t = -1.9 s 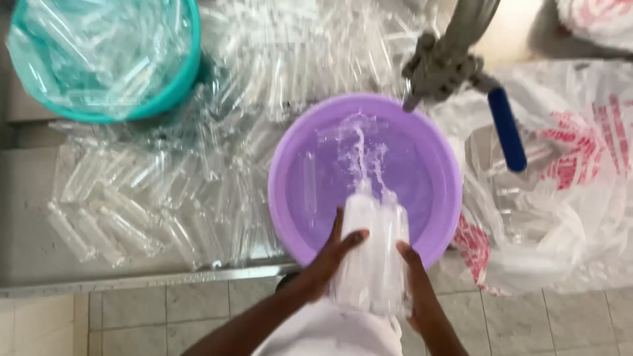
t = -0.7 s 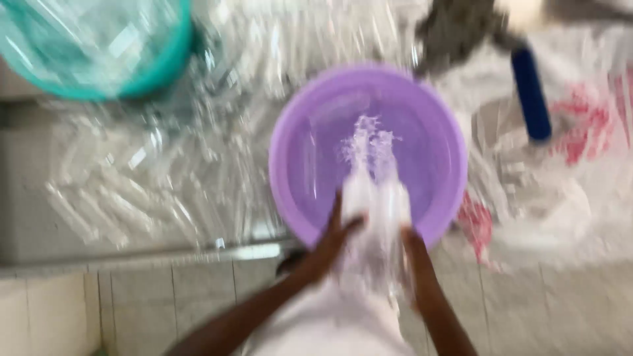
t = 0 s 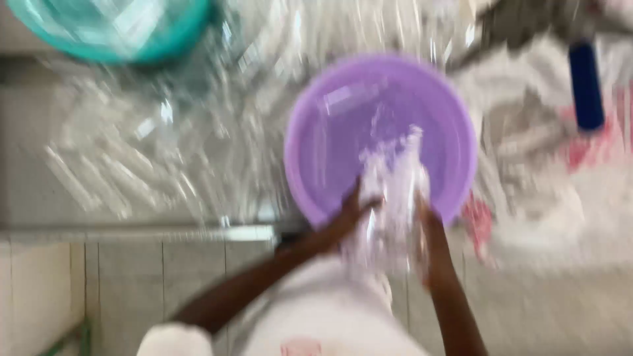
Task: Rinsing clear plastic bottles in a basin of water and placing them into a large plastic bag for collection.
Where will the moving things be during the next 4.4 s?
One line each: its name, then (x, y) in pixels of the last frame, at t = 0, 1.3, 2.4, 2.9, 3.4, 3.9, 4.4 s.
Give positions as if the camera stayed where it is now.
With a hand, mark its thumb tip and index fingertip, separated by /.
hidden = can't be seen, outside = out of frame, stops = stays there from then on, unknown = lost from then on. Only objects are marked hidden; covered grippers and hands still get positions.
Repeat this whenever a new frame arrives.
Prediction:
bunch of clear plastic bottles: (390, 213) (279, 131) hidden hidden hidden hidden hidden
clear plastic bottle: (320, 153) hidden (360, 144) (369, 170) (375, 174) stops
clear plastic bottle: (351, 96) (351, 96) (412, 208) (420, 181) (416, 178) (413, 181) (418, 179)
left hand: (379, 200)/(358, 173) (254, 109)/(253, 99) (364, 164)/(350, 138) (384, 185)/(367, 157) (382, 189)/(367, 163) stops
right hand: (427, 209)/(415, 187) (311, 138)/(339, 117) (405, 197)/(431, 194) (394, 174)/(417, 165) stops

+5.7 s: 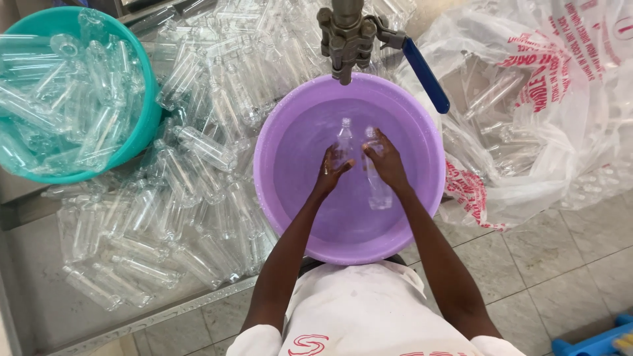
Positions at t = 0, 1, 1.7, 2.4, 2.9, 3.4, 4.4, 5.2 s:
clear plastic bottle: (342, 146) (348, 147) (346, 164) (336, 193) (340, 196) (347, 197) (328, 204) (320, 183)
clear plastic bottle: (377, 170) (402, 192) (395, 187) (389, 198) (398, 206) (401, 197) (389, 215) (388, 230)
left hand: (354, 162)/(338, 141) (360, 162)/(342, 134) (355, 169)/(334, 139) (328, 178)/(349, 189) (332, 178)/(353, 187) (345, 178)/(362, 180) (319, 183)/(342, 187) (301, 165)/(340, 171)
right hand: (363, 148)/(376, 129) (370, 174)/(371, 139) (401, 135)/(397, 128) (383, 172)/(363, 174) (396, 171)/(378, 167) (402, 173)/(384, 173) (387, 179)/(367, 180) (369, 179)/(336, 185)

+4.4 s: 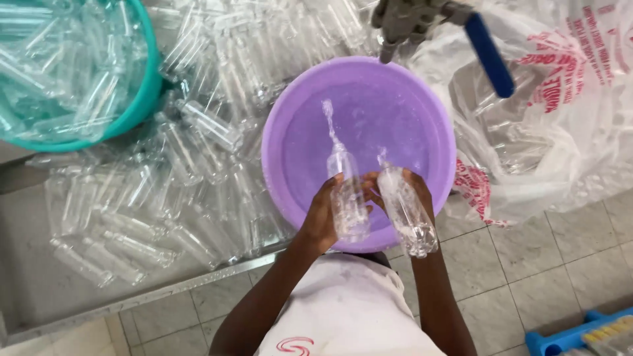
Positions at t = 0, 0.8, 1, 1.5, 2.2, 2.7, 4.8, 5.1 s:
clear plastic bottle: (347, 195) (337, 173) (340, 174) (344, 174) (231, 122) hidden hidden hidden
clear plastic bottle: (405, 210) (418, 226) (417, 216) (421, 183) (257, 154) hidden hidden hidden
large plastic bag with red print: (534, 109) (534, 109) (534, 109) (534, 109) (534, 109) (534, 109) (558, 98) (552, 99)
left hand: (339, 173)/(361, 179) (319, 153)/(359, 162) (317, 155)/(366, 157) (317, 154)/(359, 157) (247, 124)/(222, 111) (254, 70)/(214, 45) (568, 53)/(548, 52) (518, 100)/(516, 68)
right hand: (407, 174)/(385, 173) (402, 173)/(364, 177) (394, 176)/(354, 171) (393, 163)/(367, 152) (352, 164)/(354, 144) (380, 218)/(391, 197) unknown

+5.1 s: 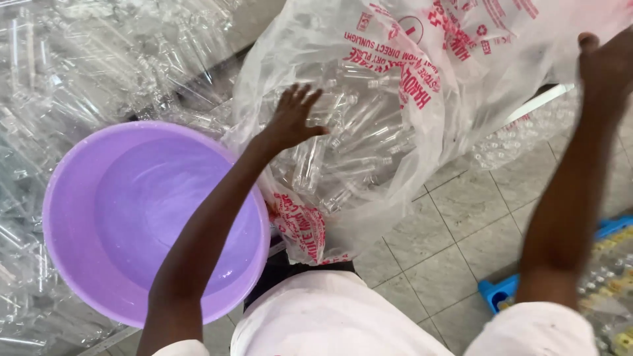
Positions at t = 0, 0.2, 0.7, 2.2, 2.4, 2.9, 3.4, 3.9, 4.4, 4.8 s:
bunch of clear plastic bottles: hidden hidden (338, 155) (172, 255) (158, 257) hidden hidden hidden hidden hidden
clear plastic bottle: hidden hidden hidden hidden hidden (127, 280) (73, 293) (113, 310) stops
clear plastic bottle: hidden hidden hidden hidden hidden (134, 202) (134, 202) (134, 202) (173, 156) (163, 177)
left hand: (331, 132)/(326, 90) (329, 151)/(331, 98) (327, 138)/(305, 102) (149, 266)/(124, 239) (157, 266)/(111, 249) (137, 250)/(121, 239) (131, 269)/(85, 262) (140, 281)/(143, 257) (192, 174)/(176, 138) (180, 203)/(152, 172)

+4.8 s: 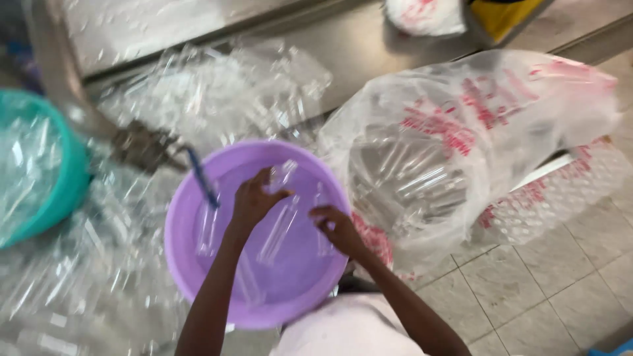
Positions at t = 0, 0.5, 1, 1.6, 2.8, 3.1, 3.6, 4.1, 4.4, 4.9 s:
clear plastic bottle: (280, 176) (292, 207) (298, 216) (302, 224) stops
bunch of clear plastic bottles: hidden hidden hidden hidden (390, 180) (394, 170) (293, 219) (271, 221) stops
bunch of clear plastic bottles: hidden hidden hidden hidden hidden hidden hidden (391, 184) (385, 198) (400, 196)
left hand: (294, 194)/(273, 172) (303, 225)/(279, 193) (304, 233)/(280, 205) (261, 201)/(227, 182) (408, 199)/(406, 193) (408, 175)/(389, 179) (310, 194)/(270, 177) (395, 196)/(381, 187) (390, 212)/(357, 212) (400, 201)/(375, 198)
right hand: (315, 222)/(311, 217) (289, 212)/(289, 188) (291, 226)/(292, 204) (426, 189)/(431, 188) (392, 165)/(380, 146) (402, 153)/(399, 156) (354, 214)/(344, 203) (398, 186)/(400, 175) (396, 200)/(401, 174) (406, 186)/(406, 178)

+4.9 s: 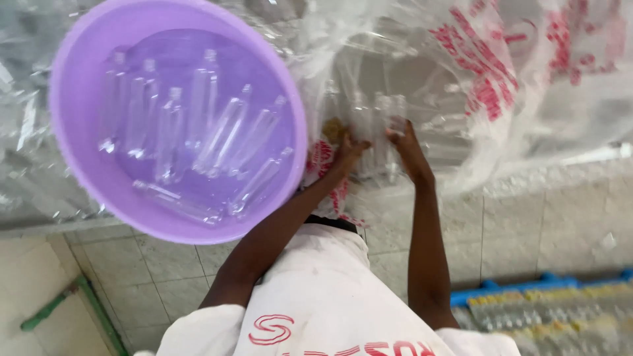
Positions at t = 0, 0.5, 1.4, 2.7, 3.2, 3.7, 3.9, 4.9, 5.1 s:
clear plastic bottle: (180, 202) (180, 202) (180, 202) (134, 180) (149, 158) hidden hidden hidden hidden
bunch of clear plastic bottles: (376, 133) (295, 141) (187, 140) hidden hidden hidden hidden hidden hidden
left hand: (375, 138)/(350, 120) (272, 175)/(241, 119) (170, 138)/(143, 100) (150, 189)/(117, 180) (171, 153)/(110, 135) (181, 135)/(124, 109) (183, 137)/(123, 108) (190, 119)/(153, 122) (193, 120)/(133, 107)
right hand: (385, 129)/(393, 113) (323, 168)/(322, 119) (215, 176)/(186, 159) (180, 227)/(171, 165) (174, 191)/(185, 140) (167, 144)/(201, 120) (176, 139)/(209, 126) (191, 120)/(198, 81) (203, 117)/(220, 84)

